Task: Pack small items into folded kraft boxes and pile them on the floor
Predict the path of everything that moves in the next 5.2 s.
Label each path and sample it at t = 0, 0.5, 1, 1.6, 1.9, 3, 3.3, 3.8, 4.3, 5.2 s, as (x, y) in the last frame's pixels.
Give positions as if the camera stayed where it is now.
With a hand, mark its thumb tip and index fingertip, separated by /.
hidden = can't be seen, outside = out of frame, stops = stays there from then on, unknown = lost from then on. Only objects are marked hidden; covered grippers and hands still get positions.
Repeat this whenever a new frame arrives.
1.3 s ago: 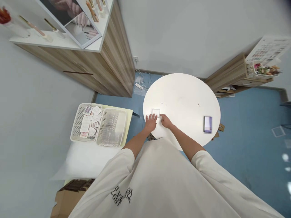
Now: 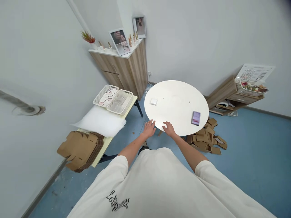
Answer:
folding kraft cardboard box: (77, 149) (77, 149) (77, 149) (81, 147) (76, 147) (105, 113) (143, 103) (173, 104) (172, 103) (170, 105)
left hand: (155, 128)/(155, 121) (131, 137)/(129, 129) (90, 156)/(88, 152) (82, 162)/(85, 160) (73, 163)/(76, 161) (94, 127)/(97, 118) (136, 112)/(140, 105) (166, 110)/(172, 106) (164, 110)/(169, 109) (163, 113)/(166, 108)
right hand: (164, 126)/(163, 123) (138, 131)/(137, 128) (99, 147)/(97, 144) (91, 152)/(88, 151) (85, 150)/(83, 148) (106, 115)/(101, 111) (147, 105)/(144, 100) (180, 110)/(178, 104) (175, 112)/(173, 108) (173, 115)/(173, 110)

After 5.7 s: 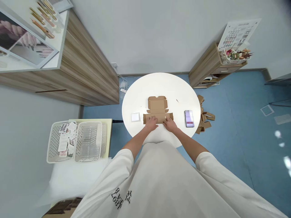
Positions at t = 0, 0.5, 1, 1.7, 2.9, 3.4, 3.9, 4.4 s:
left hand: (158, 126)/(157, 121) (157, 123)/(158, 118) (157, 123)/(158, 116) (154, 124)/(156, 117) (149, 123)/(151, 118) (153, 125)/(155, 119) (153, 124)/(154, 120) (151, 125)/(152, 122)
right hand: (164, 124)/(164, 123) (165, 112)/(165, 109) (168, 108)/(165, 110) (161, 123)/(162, 112) stops

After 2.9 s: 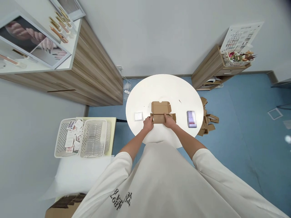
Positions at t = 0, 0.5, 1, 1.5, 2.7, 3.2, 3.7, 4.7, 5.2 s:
right hand: (164, 123)/(165, 113) (164, 123)/(165, 112) (164, 123)/(165, 112) (164, 123)/(165, 112) (164, 123)/(165, 112) (174, 124)/(175, 117) unknown

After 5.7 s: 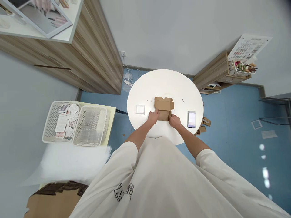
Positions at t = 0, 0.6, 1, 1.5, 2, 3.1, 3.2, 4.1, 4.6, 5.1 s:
small white wrapped packet: (140, 110) (140, 110) (140, 110) (141, 110) (140, 110) (154, 108) (158, 109) (168, 115) stops
left hand: (155, 120)/(159, 114) (155, 120)/(158, 115) (156, 120)/(159, 115) (141, 112)/(138, 108) (140, 112)/(136, 108) (151, 109)/(151, 107) (154, 110)/(154, 107) (163, 117)/(165, 115) (162, 121)/(164, 119) (152, 111)/(152, 109)
right hand: (170, 119)/(170, 117) (168, 122)/(168, 113) (168, 121)/(168, 111) (168, 121)/(167, 111) (167, 121)/(167, 110) (168, 121)/(168, 109) (168, 120)/(168, 109) (166, 120)/(168, 109) (167, 121)/(168, 111) (178, 114)/(178, 111)

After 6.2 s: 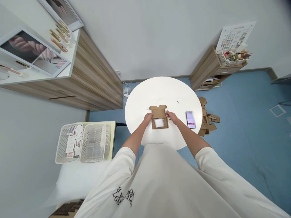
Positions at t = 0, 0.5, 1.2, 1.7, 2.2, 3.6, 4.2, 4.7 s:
left hand: (153, 113)/(152, 115) (149, 109)/(152, 113) (152, 117)/(153, 117) (152, 128)/(153, 124) (152, 129)/(152, 123) (150, 120)/(152, 115) stops
right hand: (167, 111)/(165, 114) (171, 108)/(165, 113) (168, 113)/(165, 115) (166, 126)/(165, 124) (166, 128)/(165, 123) (168, 120)/(166, 116) stops

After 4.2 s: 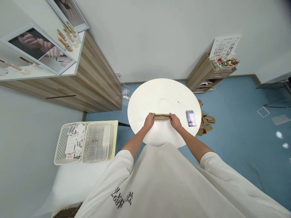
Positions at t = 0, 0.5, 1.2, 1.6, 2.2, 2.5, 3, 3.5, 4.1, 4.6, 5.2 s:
folding kraft cardboard box: (162, 117) (162, 117) (161, 116) (162, 116) (161, 116) (161, 118) (160, 124) (161, 122) (189, 119) (218, 125) hidden
left hand: (154, 118)/(156, 114) (154, 118)/(156, 115) (152, 124)/(154, 114) (155, 120)/(155, 113) (152, 119)/(155, 115) (153, 121)/(153, 114) (151, 129)/(151, 122) (157, 127)/(155, 120) (184, 124)/(183, 117) (213, 129)/(211, 121) (222, 129)/(221, 121)
right hand: (170, 118)/(169, 113) (170, 118)/(168, 114) (166, 123)/(169, 114) (170, 118)/(170, 113) (171, 118)/(169, 117) (170, 120)/(169, 114) (168, 128)/(168, 123) (168, 127)/(170, 121) (196, 125)/(197, 120) (227, 130)/(226, 126) (235, 130)/(233, 126)

